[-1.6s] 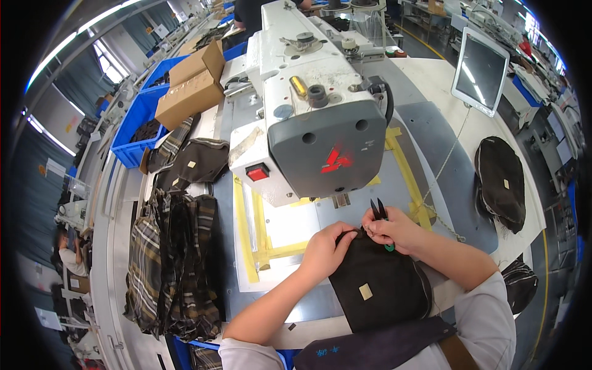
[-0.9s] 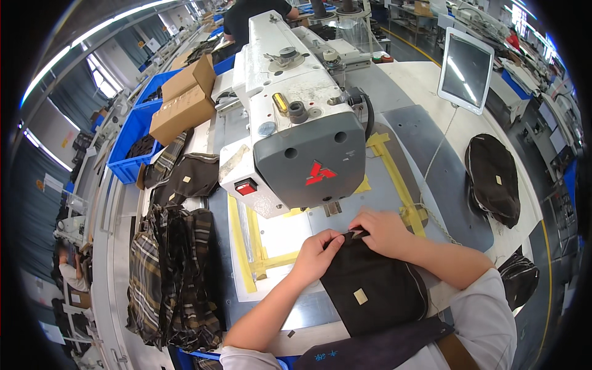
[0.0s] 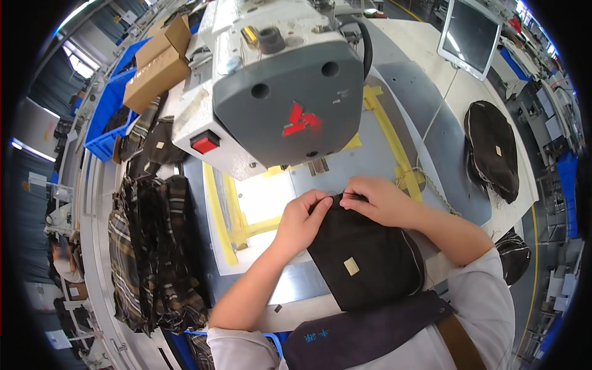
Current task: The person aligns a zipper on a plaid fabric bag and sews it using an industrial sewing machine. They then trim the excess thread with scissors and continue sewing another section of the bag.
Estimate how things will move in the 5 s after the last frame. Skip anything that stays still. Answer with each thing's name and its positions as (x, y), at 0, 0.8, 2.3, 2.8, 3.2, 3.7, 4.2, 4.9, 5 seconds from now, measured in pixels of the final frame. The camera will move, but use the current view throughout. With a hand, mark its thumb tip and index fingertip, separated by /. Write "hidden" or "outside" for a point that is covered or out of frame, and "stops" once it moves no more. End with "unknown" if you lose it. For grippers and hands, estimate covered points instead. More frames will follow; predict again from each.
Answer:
green-handled thread snips: (355, 197) (368, 190) (359, 201) (354, 200) (353, 200) (348, 201) hidden hidden hidden
left hand: (328, 200)/(328, 202) (328, 200)/(329, 204) (322, 198)/(327, 201) (323, 200)/(329, 200) (324, 201)/(329, 200) (329, 207)/(327, 208) (331, 212)/(328, 213) stops
right hand: (342, 203)/(347, 198) (347, 185)/(349, 190) (349, 216)/(355, 196) (348, 205)/(355, 195) (348, 205)/(353, 194) (344, 209)/(352, 199) (347, 213)/(356, 207) stops

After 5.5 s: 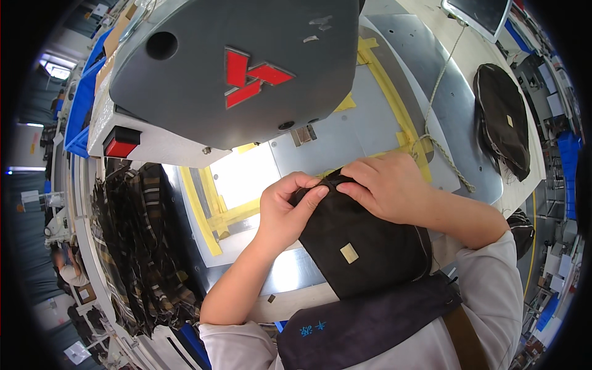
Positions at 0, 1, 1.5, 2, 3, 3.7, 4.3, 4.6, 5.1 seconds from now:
green-handled thread snips: hidden hidden (365, 166) (362, 172) (349, 201) (384, 137) (403, 112) (463, 120) (463, 120)
left hand: (323, 189)/(319, 188) (328, 194)/(324, 195) (322, 187)/(325, 184) (324, 187)/(325, 190) (328, 189)/(330, 192) (334, 201)/(332, 197) (323, 191)/(322, 188) (314, 190)/(313, 187) (313, 188)/(312, 187)
right hand: (341, 190)/(355, 178) (342, 194)/(351, 183) (344, 180)/(354, 159) (354, 178)/(348, 165) (350, 189)/(343, 184) (362, 142)/(368, 132) (393, 119)/(399, 111) (440, 60)/(441, 59) (444, 39)/(446, 34)

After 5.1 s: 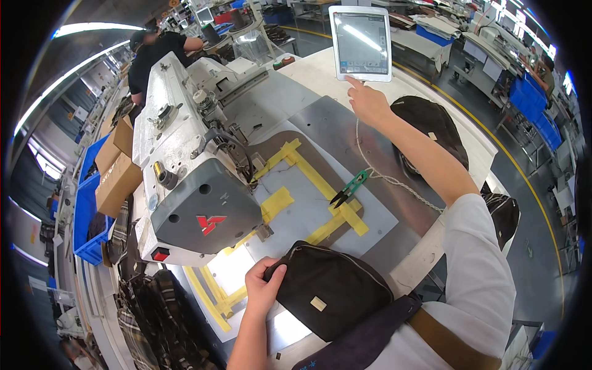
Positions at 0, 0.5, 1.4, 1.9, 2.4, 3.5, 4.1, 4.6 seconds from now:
dark fabric bag panel with zipper and gold label: (331, 289) (331, 290) (333, 290) (329, 288) (307, 295) stops
left hand: (284, 266)/(283, 265) (282, 265)/(281, 265) (285, 265)/(286, 263) (281, 260)/(281, 257) (271, 252)/(271, 249) (279, 261)/(274, 255) (281, 267)/(274, 271) (278, 264)/(278, 263)
right hand: (353, 103)/(354, 98) (347, 118)/(346, 112) (304, 252)/(294, 240) (296, 252)/(292, 245) (287, 247)/(286, 243) (292, 256)/(289, 251) (296, 262)/(292, 262) (295, 262)/(291, 259)

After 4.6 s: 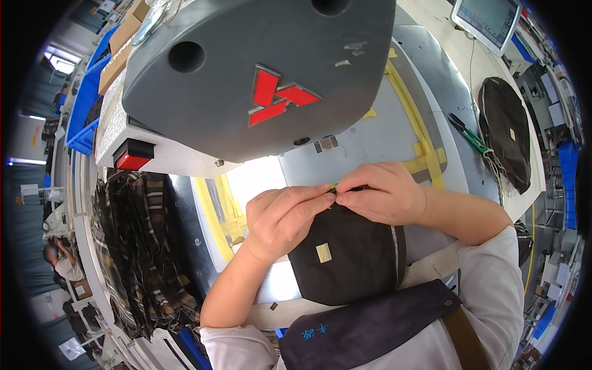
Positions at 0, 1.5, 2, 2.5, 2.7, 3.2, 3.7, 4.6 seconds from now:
left hand: (319, 197)/(324, 199) (316, 187)/(310, 182) (307, 177)/(304, 172) (309, 177)/(305, 173) (312, 180)/(305, 172) (313, 184)/(310, 178) (315, 185)/(308, 166) (310, 200)/(314, 193)
right hand: (344, 203)/(345, 198) (326, 179)/(327, 175) (331, 178)/(331, 173) (328, 175)/(330, 171) (329, 176)/(334, 172) (326, 182)/(327, 173) (329, 186)/(330, 176) (333, 198)/(335, 195)

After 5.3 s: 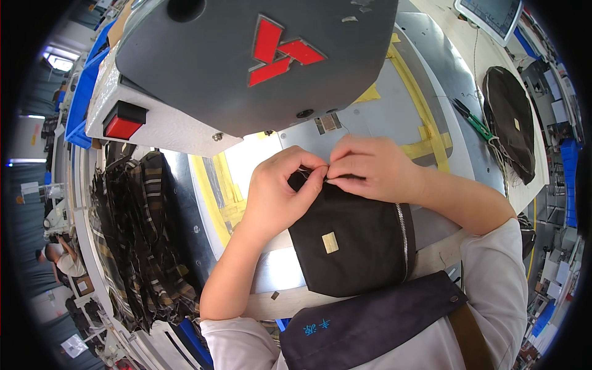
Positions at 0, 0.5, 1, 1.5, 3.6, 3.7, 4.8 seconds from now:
dark fabric bag panel with zipper and gold label: (350, 233) (350, 231) (349, 229) (345, 224) (348, 217) (350, 215) (354, 202)
left hand: (317, 171)/(317, 168) (322, 172)/(315, 155) (316, 164)/(312, 159) (306, 154)/(303, 152) (313, 146)/(308, 142) (314, 146)/(309, 141) (310, 129)/(308, 113)
right hand: (337, 183)/(336, 176) (336, 169)/(337, 159) (334, 164)/(336, 155) (333, 160)/(336, 153) (342, 138)/(346, 132) (342, 136)/(346, 130) (341, 110)/(338, 104)

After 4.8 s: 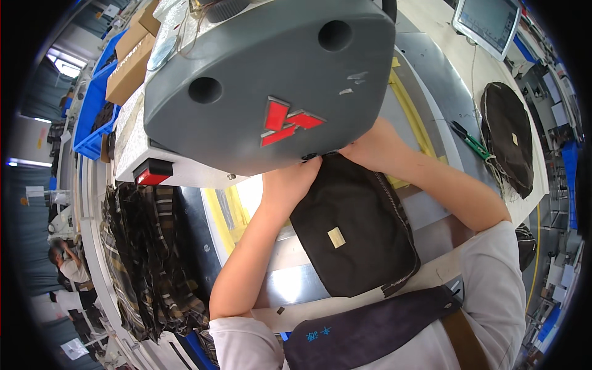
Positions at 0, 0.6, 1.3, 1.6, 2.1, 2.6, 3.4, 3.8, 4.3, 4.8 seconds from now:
left hand: (313, 156)/(312, 141) (315, 151)/(315, 141) (313, 154)/(307, 143) (328, 185)/(321, 159) (327, 194)/(322, 163) (324, 190)/(321, 162) (305, 177)/(320, 158) (302, 176)/(320, 160) (301, 181)/(320, 162) (321, 188)/(323, 159)
right hand: (342, 138)/(339, 132) (349, 160)/(335, 150) (345, 165)/(332, 153) (344, 160)/(332, 150) (345, 145)/(350, 143) (344, 149)/(347, 141) stops

